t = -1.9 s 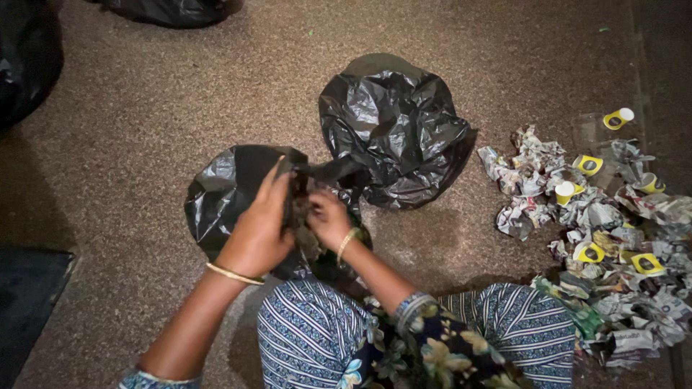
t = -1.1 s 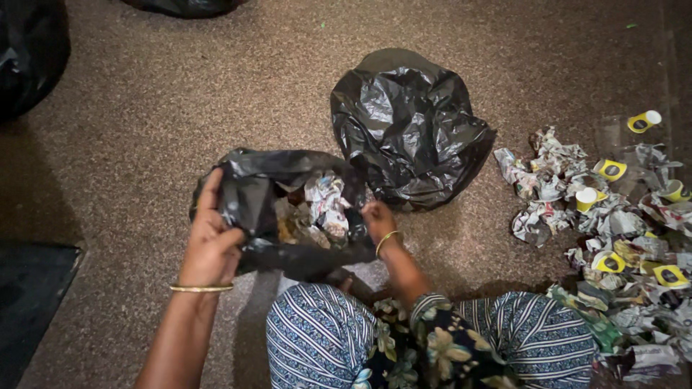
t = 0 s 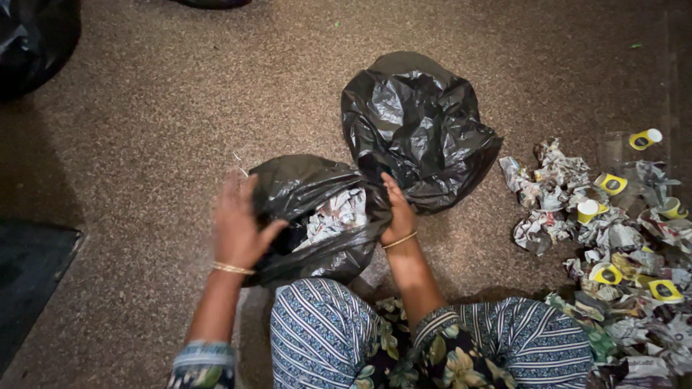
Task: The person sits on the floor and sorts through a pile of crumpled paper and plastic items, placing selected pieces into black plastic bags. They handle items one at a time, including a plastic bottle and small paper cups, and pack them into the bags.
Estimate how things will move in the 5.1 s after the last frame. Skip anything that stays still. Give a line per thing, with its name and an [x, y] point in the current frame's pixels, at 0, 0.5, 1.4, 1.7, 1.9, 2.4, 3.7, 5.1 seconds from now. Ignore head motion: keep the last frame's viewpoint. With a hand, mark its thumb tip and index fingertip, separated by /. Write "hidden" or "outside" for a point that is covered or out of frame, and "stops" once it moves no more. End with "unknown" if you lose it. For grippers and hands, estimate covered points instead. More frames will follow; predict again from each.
black plastic bag filled with crumpled paper: [311, 219] [310, 237] [312, 233] [306, 218] [299, 222] [309, 226] [303, 229] [296, 232]
left hand: [279, 224]/[249, 186] [261, 196]/[269, 185] [297, 184]/[289, 192] [233, 161]/[249, 177] [195, 169]/[218, 173] [229, 193]/[216, 194] [205, 202]/[218, 203] [276, 172]/[270, 173]
right hand: [386, 187]/[382, 175] [407, 183]/[408, 178] [350, 230]/[364, 234] [383, 202]/[392, 196] [404, 193]/[407, 183] [394, 201]/[398, 198] [405, 198]/[414, 182] [345, 245]/[353, 216]

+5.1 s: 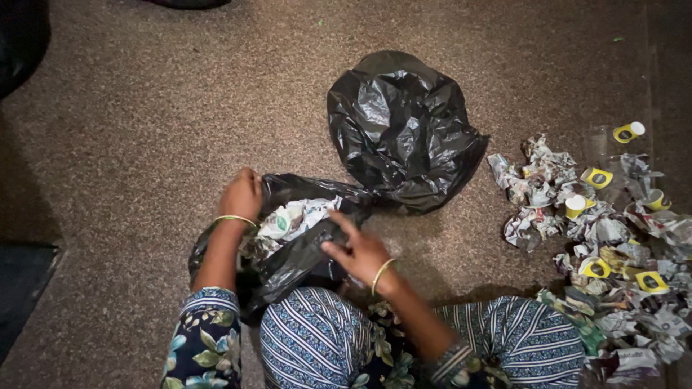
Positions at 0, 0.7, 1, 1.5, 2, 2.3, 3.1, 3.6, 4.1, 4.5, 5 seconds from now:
black plastic bag filled with crumpled paper: [281, 238] [289, 231] [293, 238] [300, 240] [291, 233] [288, 232] [284, 231] [278, 229] [278, 229] [284, 220] [280, 223]
left hand: [258, 177]/[252, 178] [194, 196]/[202, 192] [219, 205]/[211, 200] [280, 196]/[283, 185] [243, 174]/[237, 170] [251, 168]/[244, 162] [205, 181]/[207, 183] [184, 179]/[164, 166] [246, 201]/[247, 177] [203, 180]/[208, 154] [227, 191]/[233, 156]
right hand: [330, 250]/[338, 220] [382, 209]/[387, 195] [374, 212]/[372, 204] [349, 216]/[342, 208] [357, 202]/[370, 190] [324, 238]/[345, 203] [366, 204]/[372, 198] [377, 212]/[393, 203] [347, 231]/[350, 210] [359, 201]/[361, 193] [351, 226]/[377, 208]

